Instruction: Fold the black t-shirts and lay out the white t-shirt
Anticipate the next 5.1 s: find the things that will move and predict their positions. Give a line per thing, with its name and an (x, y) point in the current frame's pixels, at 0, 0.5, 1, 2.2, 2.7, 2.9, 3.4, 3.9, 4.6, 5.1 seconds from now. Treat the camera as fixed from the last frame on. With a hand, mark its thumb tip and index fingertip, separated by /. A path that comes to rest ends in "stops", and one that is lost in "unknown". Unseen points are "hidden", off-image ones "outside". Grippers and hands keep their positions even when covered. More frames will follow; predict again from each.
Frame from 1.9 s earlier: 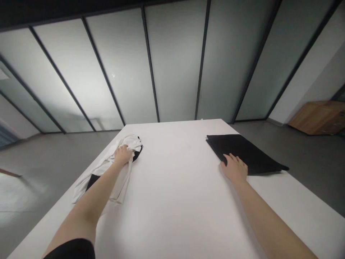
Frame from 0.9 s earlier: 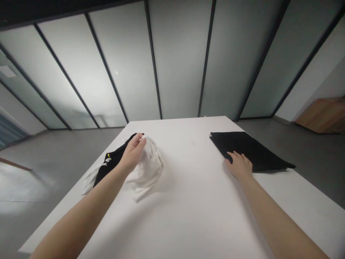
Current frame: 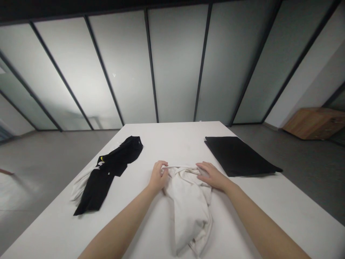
white t-shirt: (190, 203) (190, 202) (187, 199) (163, 182) (164, 195) (164, 195) (162, 191) (161, 192) (163, 195) (163, 190)
left hand: (165, 169)/(167, 167) (185, 177)/(181, 173) (180, 157)/(180, 161) (148, 157)/(148, 152) (172, 173)/(170, 167) (172, 164)/(168, 165) (150, 142)/(147, 145) unknown
right hand: (199, 177)/(196, 168) (194, 167)/(194, 167) (190, 163)/(192, 163) (191, 165)/(190, 168) (181, 176)/(184, 173) (182, 175)/(182, 174) (190, 179)/(184, 177) (184, 184)/(175, 169) (183, 174)/(182, 160) (206, 156)/(205, 155)

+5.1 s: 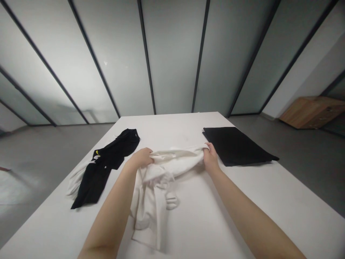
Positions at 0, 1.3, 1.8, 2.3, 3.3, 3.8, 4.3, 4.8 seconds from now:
white t-shirt: (161, 181) (172, 164) (182, 158) (186, 168) (186, 205) (181, 180) (177, 187) (180, 178)
left hand: (152, 161)/(153, 158) (168, 149)/(168, 149) (173, 160)/(175, 150) (143, 138)/(147, 140) (143, 157)/(144, 157) (130, 138)/(131, 139) (115, 134)/(113, 132) (171, 163)/(170, 156)
right hand: (203, 147)/(203, 146) (188, 156)/(187, 148) (200, 147)/(198, 146) (219, 148)/(218, 147) (214, 156)/(216, 155) (213, 147)/(213, 143) (222, 135)/(224, 130) (186, 158)/(187, 147)

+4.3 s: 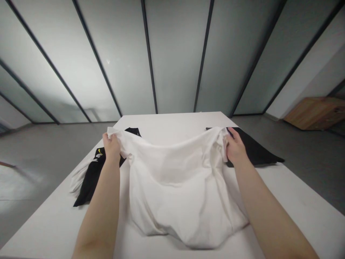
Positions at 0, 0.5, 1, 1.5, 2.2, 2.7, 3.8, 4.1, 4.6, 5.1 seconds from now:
white t-shirt: (179, 187) (182, 178) (182, 207) (183, 206) (180, 204) (178, 197) (177, 191) stops
left hand: (117, 132)/(115, 131) (173, 163)/(171, 156) (167, 162)/(163, 166) unknown
right hand: (225, 135)/(227, 131) (188, 158)/(189, 147) (190, 170)/(199, 174) (209, 160)/(208, 159) (209, 162)/(208, 156) (213, 139)/(211, 139) (187, 161)/(188, 153) (190, 159)/(194, 152) (196, 161)/(198, 154) (189, 163)/(196, 154)

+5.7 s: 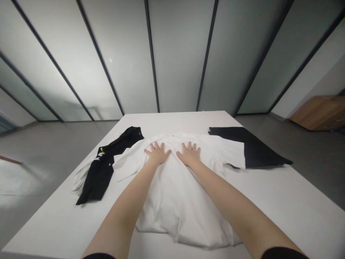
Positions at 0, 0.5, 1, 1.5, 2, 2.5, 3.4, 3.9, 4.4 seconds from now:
white t-shirt: (179, 181) (178, 183) (180, 186) (182, 191) (181, 173) (179, 165) (179, 153) (180, 150) (180, 153)
left hand: (170, 151)/(162, 144) (147, 152)/(144, 147) (168, 164)/(164, 155) (172, 177)/(168, 166) (174, 155)/(168, 148) (160, 153)/(160, 153) (144, 163)/(147, 162) (148, 164)/(150, 163) (143, 159)/(146, 160)
right hand: (177, 153)/(184, 144) (200, 151)/(200, 148) (192, 164)/(189, 159) (195, 171)/(194, 164) (185, 153)/(184, 147) (195, 155)/(193, 152) (210, 175)/(206, 168) (213, 162)/(211, 164) (215, 159)/(213, 159)

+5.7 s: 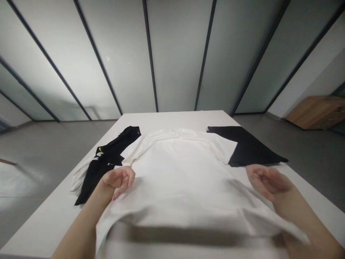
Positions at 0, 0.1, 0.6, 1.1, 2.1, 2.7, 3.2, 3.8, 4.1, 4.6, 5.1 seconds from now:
white t-shirt: (182, 178) (181, 186) (179, 184) (181, 188) (179, 190) (176, 189) (182, 190) (182, 190) (182, 190) (178, 190) (177, 190)
left hand: (114, 173)/(126, 184) (116, 170)/(129, 183) (157, 172)/(157, 161) (160, 198)/(159, 182) (156, 156)/(152, 151) (157, 150)/(154, 145) (154, 151)/(151, 146) stops
right hand: (263, 165)/(244, 173) (258, 163)/(239, 171) (200, 176)/(197, 164) (207, 197)/(204, 183) (198, 158)/(205, 152) (188, 150)/(191, 145) (228, 147)/(237, 145) unknown

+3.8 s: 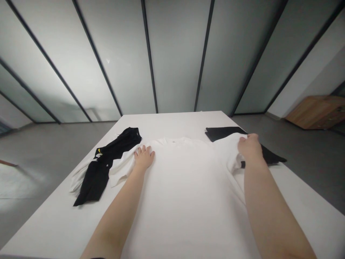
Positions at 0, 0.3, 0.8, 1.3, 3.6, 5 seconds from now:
white t-shirt: (181, 191) (181, 191) (177, 191) (175, 191) (171, 190) (171, 189)
left hand: (152, 152)/(150, 148) (152, 153)/(149, 148) (153, 153)/(149, 148) (153, 152)/(150, 148) (126, 156)/(121, 155) (158, 146)/(154, 141)

